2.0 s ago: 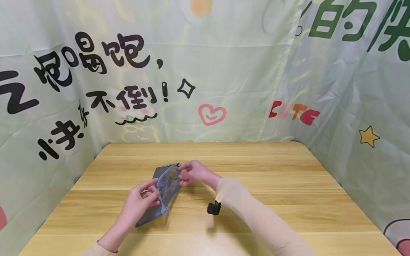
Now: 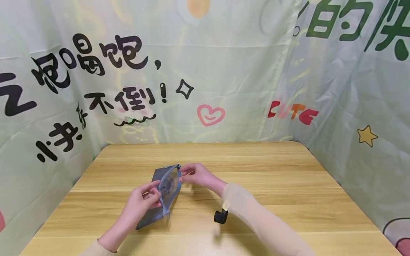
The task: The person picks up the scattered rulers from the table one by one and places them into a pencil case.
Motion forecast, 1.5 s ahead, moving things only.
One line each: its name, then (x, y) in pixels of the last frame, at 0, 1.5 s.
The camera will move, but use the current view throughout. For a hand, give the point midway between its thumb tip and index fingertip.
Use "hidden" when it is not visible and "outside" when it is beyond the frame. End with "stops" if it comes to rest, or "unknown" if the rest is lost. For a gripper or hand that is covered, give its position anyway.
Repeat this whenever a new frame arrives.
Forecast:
left hand: (163, 189) (181, 200)
right hand: (182, 176) (213, 176)

